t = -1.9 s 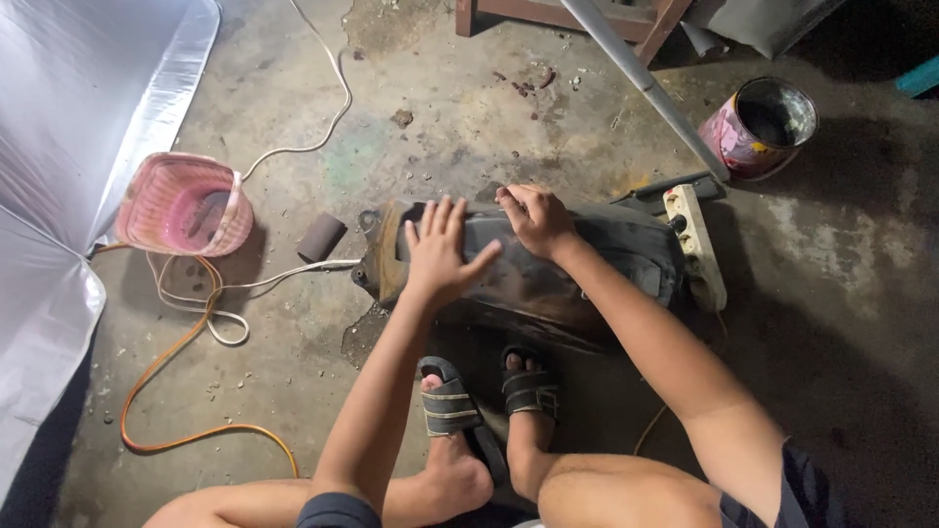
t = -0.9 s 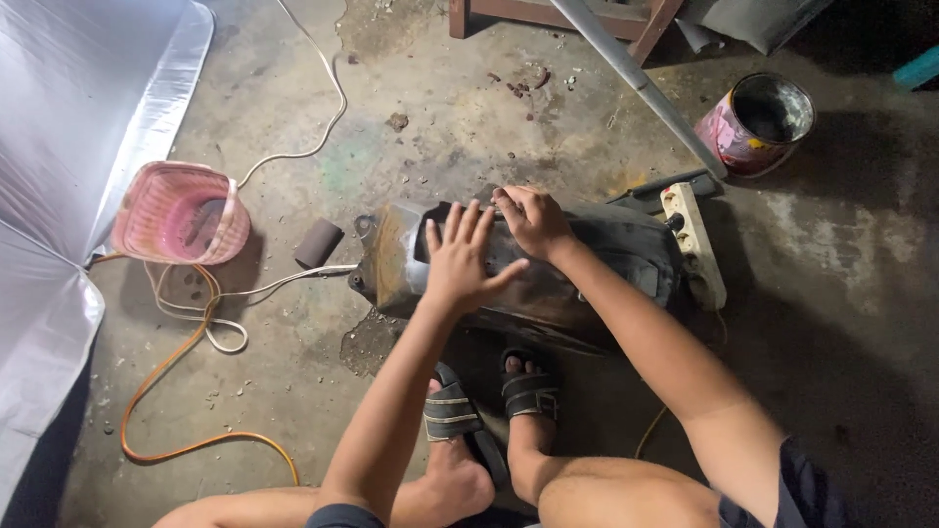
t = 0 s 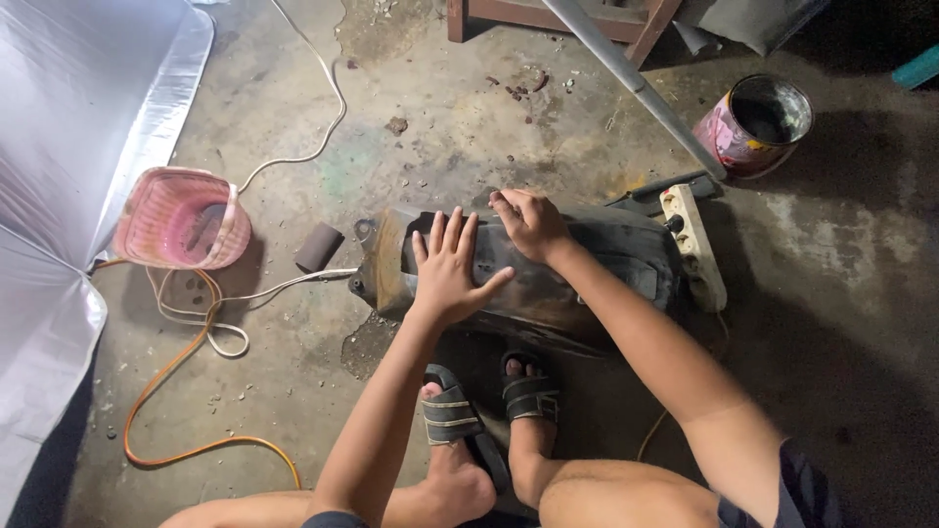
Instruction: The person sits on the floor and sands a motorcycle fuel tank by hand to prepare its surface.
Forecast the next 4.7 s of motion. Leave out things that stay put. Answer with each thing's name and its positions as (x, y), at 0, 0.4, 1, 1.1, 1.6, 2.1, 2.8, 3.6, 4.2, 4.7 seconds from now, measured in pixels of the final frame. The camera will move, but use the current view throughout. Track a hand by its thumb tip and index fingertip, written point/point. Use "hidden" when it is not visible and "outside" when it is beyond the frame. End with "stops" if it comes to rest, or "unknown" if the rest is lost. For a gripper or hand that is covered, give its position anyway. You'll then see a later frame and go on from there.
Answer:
dark sandpaper piece: (436, 245) (421, 243) (418, 248) (411, 246) (428, 251) (430, 242) (433, 240) (418, 245) (422, 252) (411, 255)
left hand: (514, 273)/(475, 215) (488, 252)/(455, 207) (487, 265)/(453, 213) (473, 248)/(437, 204) (510, 275)/(468, 217) (508, 252)/(465, 204) (512, 255)/(468, 203) (490, 261)/(451, 208) (491, 275)/(453, 215) (479, 261)/(431, 213)

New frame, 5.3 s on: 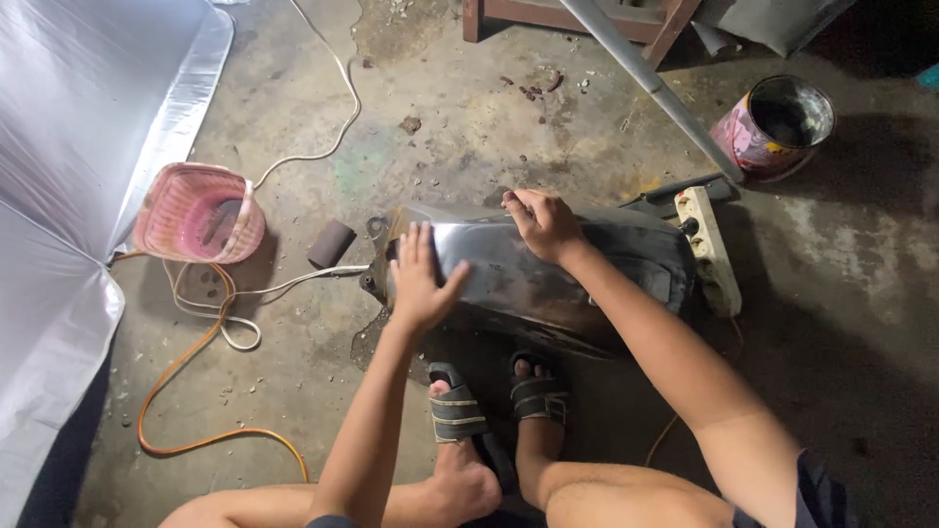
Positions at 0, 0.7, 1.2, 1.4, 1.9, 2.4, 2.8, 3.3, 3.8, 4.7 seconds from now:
dark sandpaper piece: (414, 255) (418, 251) (430, 246) (444, 249) (460, 262) (463, 266) (462, 254) (422, 259) (424, 244) (433, 254)
left hand: (470, 267)/(425, 221) (484, 262)/(445, 212) (501, 266)/(458, 208) (524, 283)/(479, 218) (548, 319)/(506, 237) (550, 314)/(508, 236) (539, 291)/(512, 225) (463, 239)/(428, 210) (476, 241)/(455, 204) (494, 251)/(469, 219)
right hand: (502, 194)/(514, 219) (502, 192)/(511, 217) (502, 192)/(506, 214) (500, 189)/(504, 212) (524, 211)/(531, 201) (537, 208)/(558, 186) (552, 219)/(579, 203) (597, 233)/(622, 233) (601, 244)/(607, 239) (601, 238)/(610, 243)

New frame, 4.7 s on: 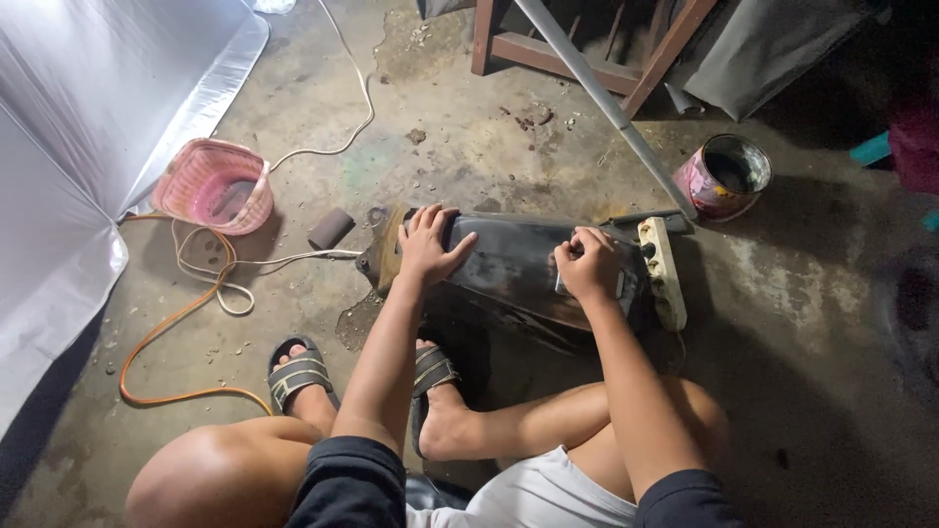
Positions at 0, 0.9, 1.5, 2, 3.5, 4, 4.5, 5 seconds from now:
dark sandpaper piece: (424, 235) (418, 249) (436, 259) (430, 271) (422, 242) (422, 253) (424, 249) (412, 249)
left hand: (477, 237)/(458, 211) (472, 251)/(432, 216) (502, 284)/(463, 228) (487, 294)/(461, 239) (464, 249)/(449, 212) (471, 272)/(454, 224) (470, 261)/(458, 220) (452, 249)/(435, 213)
right hand: (566, 244)/(573, 248) (566, 243)/(572, 240) (564, 241)/(563, 232) (573, 253)/(585, 214) (480, 220)/(495, 229) stops

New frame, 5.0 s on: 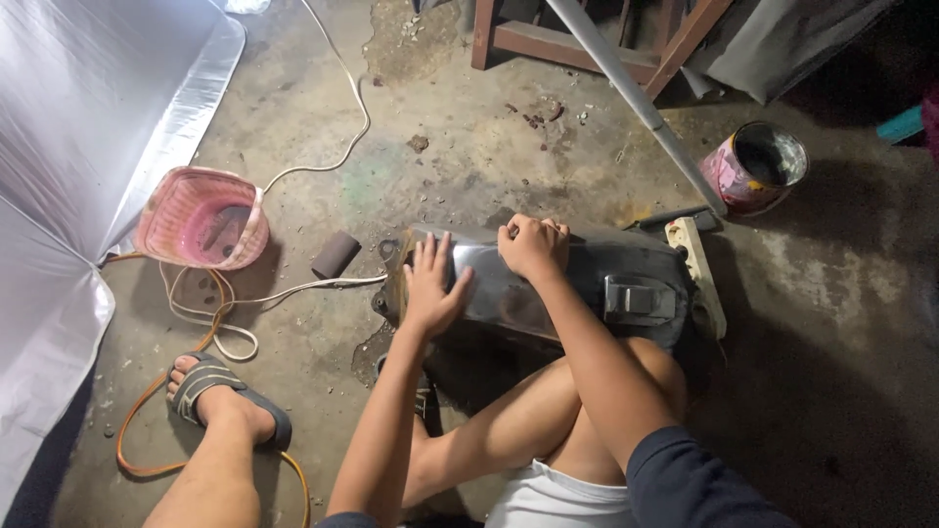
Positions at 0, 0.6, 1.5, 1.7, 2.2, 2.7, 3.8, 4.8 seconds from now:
left hand: (473, 270)/(449, 231) (476, 277)/(457, 233) (485, 285)/(459, 239) (479, 277)/(457, 232) (471, 279)/(442, 236) (475, 280)/(445, 239) (455, 278)/(427, 244) (497, 297)/(468, 243)

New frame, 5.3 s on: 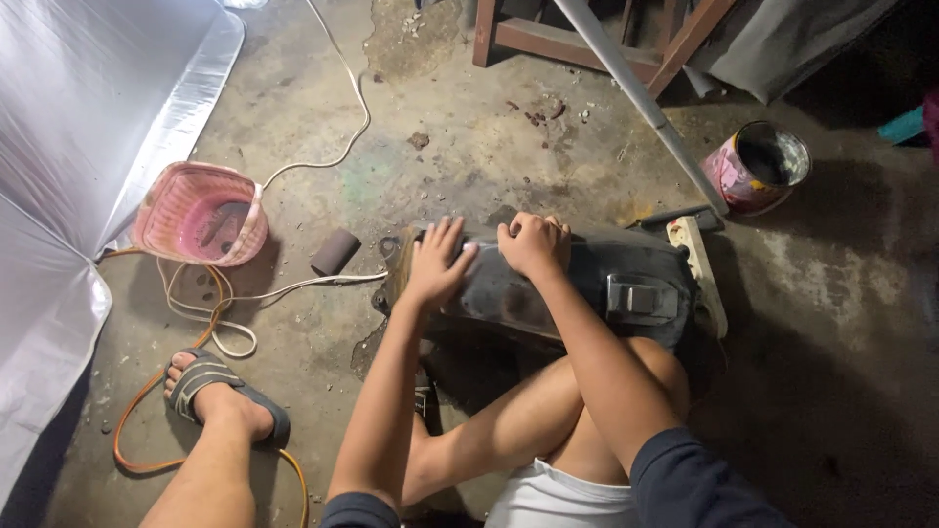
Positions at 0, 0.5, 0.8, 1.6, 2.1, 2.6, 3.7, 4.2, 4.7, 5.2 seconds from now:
left hand: (477, 250)/(463, 217) (475, 247)/(461, 217) (477, 256)/(456, 221) (506, 267)/(457, 228) (502, 267)/(462, 225) (499, 249)/(464, 219) (497, 240)/(475, 228) (510, 254)/(483, 227) (483, 254)/(477, 225) (476, 247)/(451, 216)

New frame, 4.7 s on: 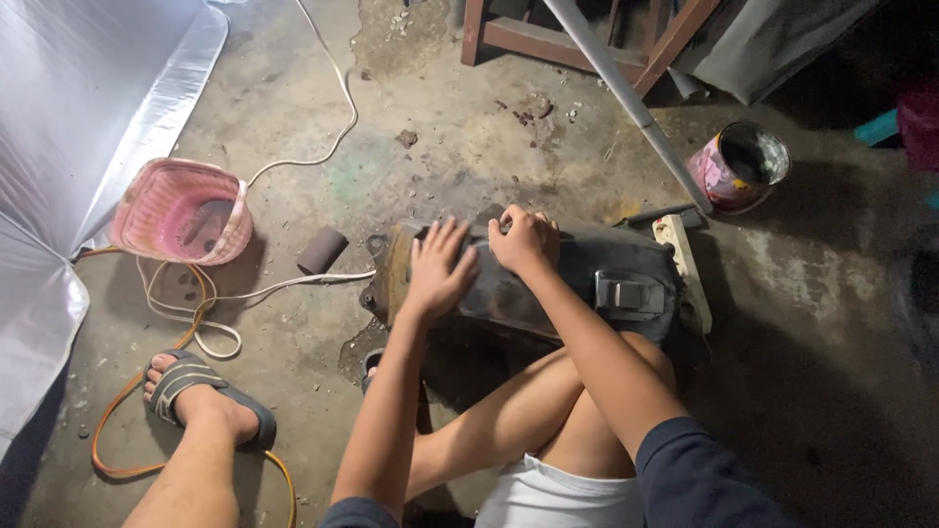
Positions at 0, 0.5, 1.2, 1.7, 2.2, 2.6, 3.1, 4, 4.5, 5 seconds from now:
dark sandpaper piece: (437, 254) (421, 251) (419, 256) (418, 256) (429, 259) (438, 259) (434, 260) (421, 257) (416, 253) (428, 255)
left hand: (475, 252)/(469, 223) (467, 245)/(442, 214) (464, 251)/(438, 219) (462, 251)/(436, 218) (478, 264)/(456, 223) (495, 273)/(468, 226) (489, 271)/(463, 226) (465, 262)/(443, 223) (455, 247)/(438, 218) (481, 258)/(455, 220)

